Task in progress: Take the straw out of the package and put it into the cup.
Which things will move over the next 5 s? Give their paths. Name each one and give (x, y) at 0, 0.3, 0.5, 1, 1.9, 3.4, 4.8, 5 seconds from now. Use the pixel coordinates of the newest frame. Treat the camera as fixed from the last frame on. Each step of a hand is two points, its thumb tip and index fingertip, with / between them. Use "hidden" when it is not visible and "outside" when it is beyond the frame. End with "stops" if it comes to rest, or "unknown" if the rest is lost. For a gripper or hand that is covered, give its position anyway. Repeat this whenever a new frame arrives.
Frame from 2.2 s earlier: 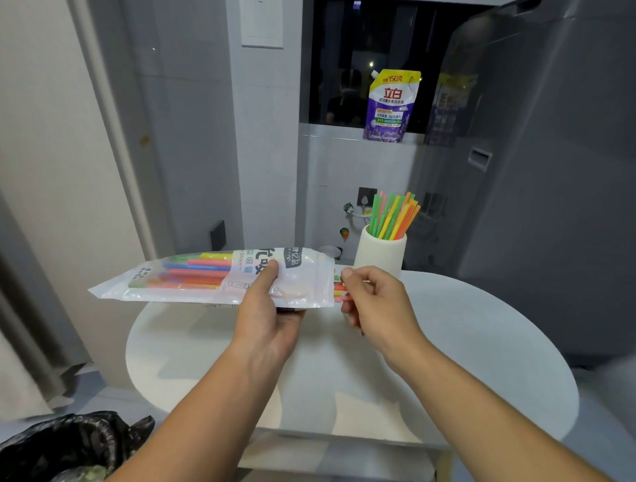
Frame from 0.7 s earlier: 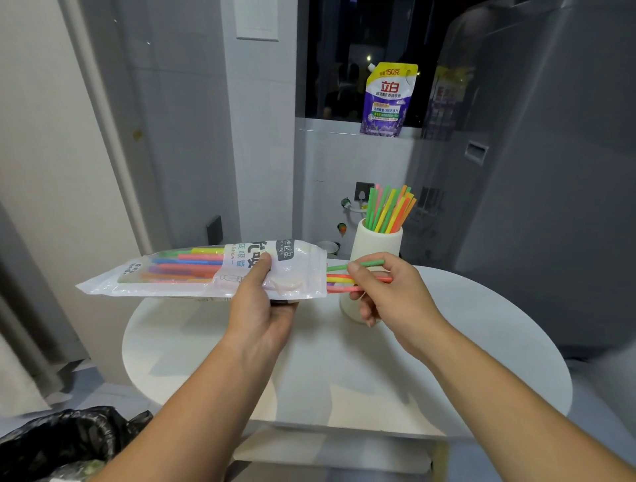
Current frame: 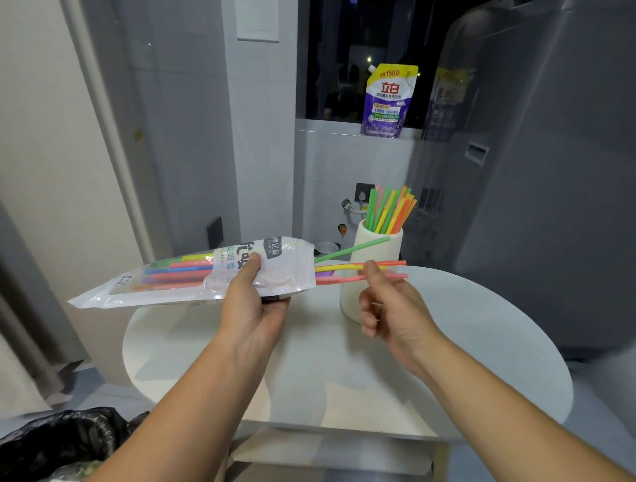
clear plastic straw package: (204, 274) (215, 274) (218, 275) (211, 278) (212, 278) (212, 279) (223, 276) (223, 276)
bunch of thin red, green, yellow and pink straws: (303, 271) (316, 268) (320, 270) (340, 259) (342, 260) (492, 192) (421, 181) (399, 201)
pair of straws, thick purple and thin pink: hidden (272, 279) (273, 280) (286, 276) (287, 276) (290, 279) (304, 282) (305, 281)
left hand: (266, 252)/(262, 246) (277, 255)/(271, 249) (279, 256)/(274, 249) (271, 254)/(269, 250) (272, 256)/(269, 251) (271, 257)/(273, 254) (281, 259)/(280, 256) (282, 258)/(281, 255)
right hand: (366, 262)/(359, 280) (352, 252)/(347, 263) (352, 253)/(348, 258) (381, 237)/(368, 244) (383, 240)/(369, 249) (523, 163)/(507, 180) (418, 155)/(421, 175) (392, 177)/(404, 197)

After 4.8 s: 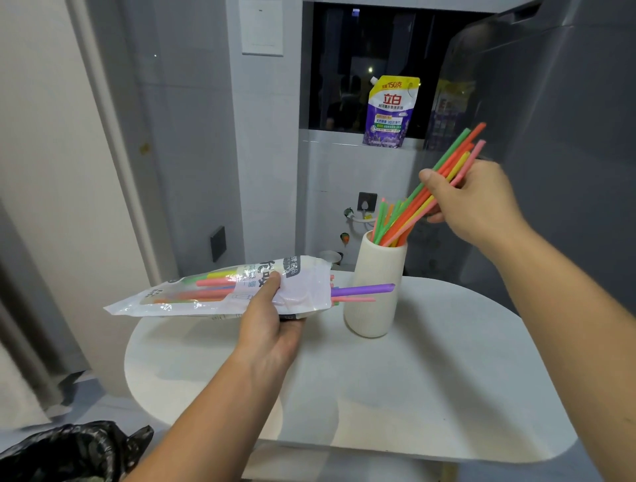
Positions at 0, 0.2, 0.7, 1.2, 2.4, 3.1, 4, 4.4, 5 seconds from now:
bunch of thin red, green, yellow and pink straws: (425, 195) (404, 214) (392, 234) (388, 237) hidden hidden hidden hidden hidden
pair of straws, thick purple and thin pink: (308, 295) (309, 295) (313, 295) (309, 293) (340, 282) (425, 225) (475, 178) (404, 213) (375, 237)
right hand: (422, 169)/(425, 189) (396, 191)/(409, 210) (403, 205)/(408, 191) (417, 218)/(410, 245) (384, 263)/(389, 274) (452, 201)/(440, 213) (480, 156)/(477, 164) (398, 194)/(407, 197) (391, 201)/(395, 197)

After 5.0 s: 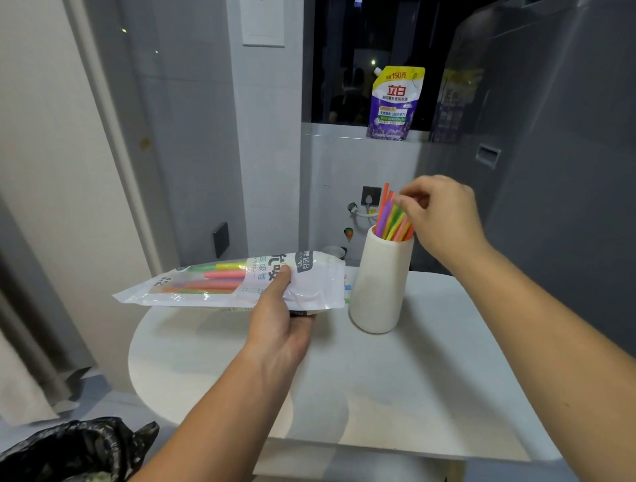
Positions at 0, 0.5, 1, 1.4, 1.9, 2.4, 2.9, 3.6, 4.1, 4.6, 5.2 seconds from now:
clear plastic straw package: (237, 282) (237, 279) (239, 251) (236, 274) (238, 280) (238, 281) (242, 284) (229, 285) (223, 287) (220, 289) (229, 287)
bunch of yellow, blue, pink and green straws: hidden hidden (282, 264) (275, 274) (310, 277) (331, 274) (348, 268) (474, 208) (497, 202) (487, 212) (451, 230)
left hand: (296, 266)/(292, 260) (294, 261)/(293, 255) (314, 265)/(308, 254) (302, 268)/(298, 258) (301, 268)/(296, 259) (304, 270)/(299, 261) (302, 271)/(300, 269) (284, 269)/(286, 270) (280, 271)/(281, 270) (273, 272)/(280, 273) (285, 265)/(287, 260)
right hand: (397, 193)/(401, 189) (407, 225)/(394, 240) (375, 276)/(344, 284) (365, 281)/(359, 284) (390, 269)/(383, 273) (392, 262)/(393, 263) (388, 251)/(379, 258) (516, 175)/(509, 187) (542, 166)/(534, 179) (539, 178)/(534, 192) (498, 198)/(496, 211)

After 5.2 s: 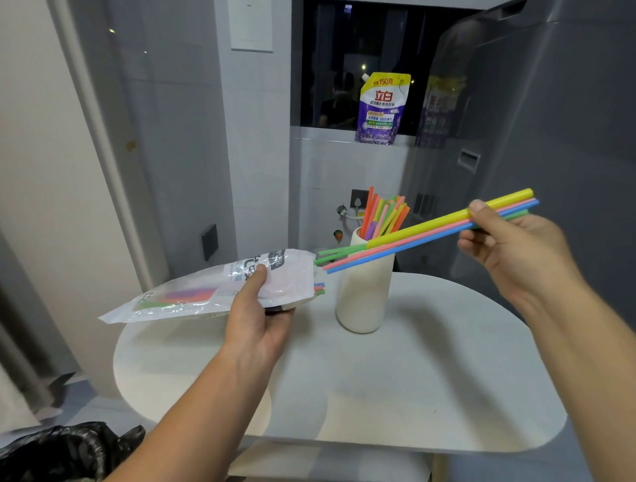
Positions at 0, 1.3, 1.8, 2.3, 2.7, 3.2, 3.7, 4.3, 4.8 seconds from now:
clear plastic straw package: (216, 288) (200, 295) (204, 294) (205, 293) (208, 293) stops
bunch of yellow, blue, pink and green straws: (429, 232) (483, 216) (499, 193) (447, 160) (428, 164) (436, 170) (413, 178) (384, 228) (381, 233)
left hand: (272, 266)/(274, 262) (262, 272)/(257, 264) (264, 274)/(261, 268) (266, 274)/(260, 268) (268, 275)/(262, 270) (270, 275)/(264, 269) stops
right hand: (473, 201)/(470, 213) (530, 187)/(530, 197) (549, 149)/(547, 164) (460, 121)/(466, 131) (434, 127)/(437, 133) (450, 133)/(453, 143) (416, 145)/(420, 149) (394, 172)/(416, 141) (388, 172)/(381, 163)

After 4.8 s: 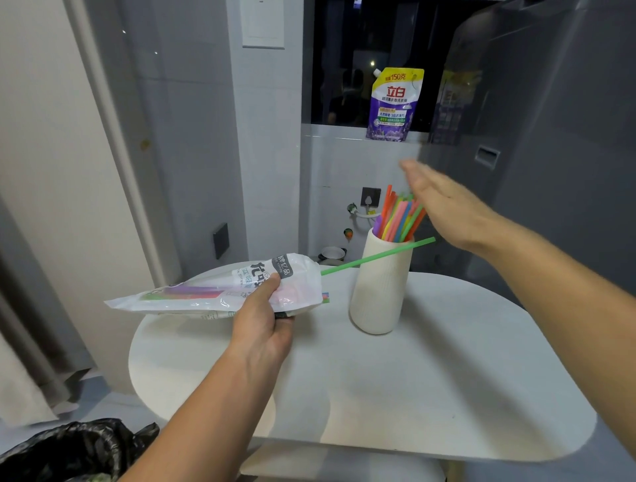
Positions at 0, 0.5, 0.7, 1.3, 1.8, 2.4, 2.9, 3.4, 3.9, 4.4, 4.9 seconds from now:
clear plastic straw package: (224, 289) (225, 274) (233, 262) (245, 241) (241, 267) (239, 273) (241, 274) (247, 278) (228, 288) (232, 288) (234, 287)
bunch of green, orange and pink straws: hidden hidden hidden (290, 270) (304, 280) (319, 281) (340, 277) (355, 275) (452, 214) (513, 151) (451, 161)
left hand: (285, 274)/(281, 268) (289, 263)/(284, 255) (305, 260)/(300, 250) (325, 262)/(319, 253) (304, 267)/(301, 260) (302, 266)/(296, 264) (305, 267)/(301, 266) (309, 271)/(304, 269) (289, 273)/(285, 277) (291, 273)/(286, 275) (295, 274)/(288, 275)
right hand: (408, 168)/(399, 159) (424, 251)/(399, 273) (403, 268)/(371, 292) (370, 288)/(378, 322) (375, 291)/(369, 295) (383, 289)/(383, 284) (411, 274)/(411, 271) (395, 261)/(383, 268) (478, 183)/(465, 199) (521, 114)/(514, 133) (447, 131)/(448, 141)

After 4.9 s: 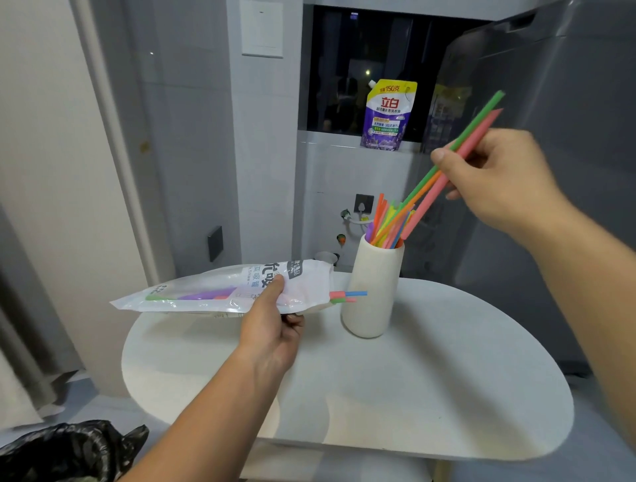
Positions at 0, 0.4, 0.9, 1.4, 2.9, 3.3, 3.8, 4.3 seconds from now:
clear plastic straw package: (231, 289) (233, 289) (237, 289) (237, 288) (238, 283) (246, 244) (237, 255) (248, 281)
bunch of green, orange and pink straws: (440, 174) (412, 190) (400, 213) (391, 225) (390, 241) stops
bunch of purple, pink and blue straws: hidden hidden hidden hidden (268, 291) (284, 261) (294, 280) (327, 287)
left hand: (290, 277)/(283, 279) (291, 277)/(287, 280) (294, 278)/(290, 279) (296, 278)/(290, 278) (295, 272)/(291, 272) (326, 269)/(316, 257) (309, 267)/(300, 256) (305, 274)/(299, 270)
right hand: (436, 146)/(437, 156) (404, 159)/(409, 160) (390, 187)/(398, 194) (386, 196)/(411, 149) (406, 212)/(399, 205) (387, 294)/(345, 309) (365, 292)/(359, 302) (383, 271)/(381, 281)

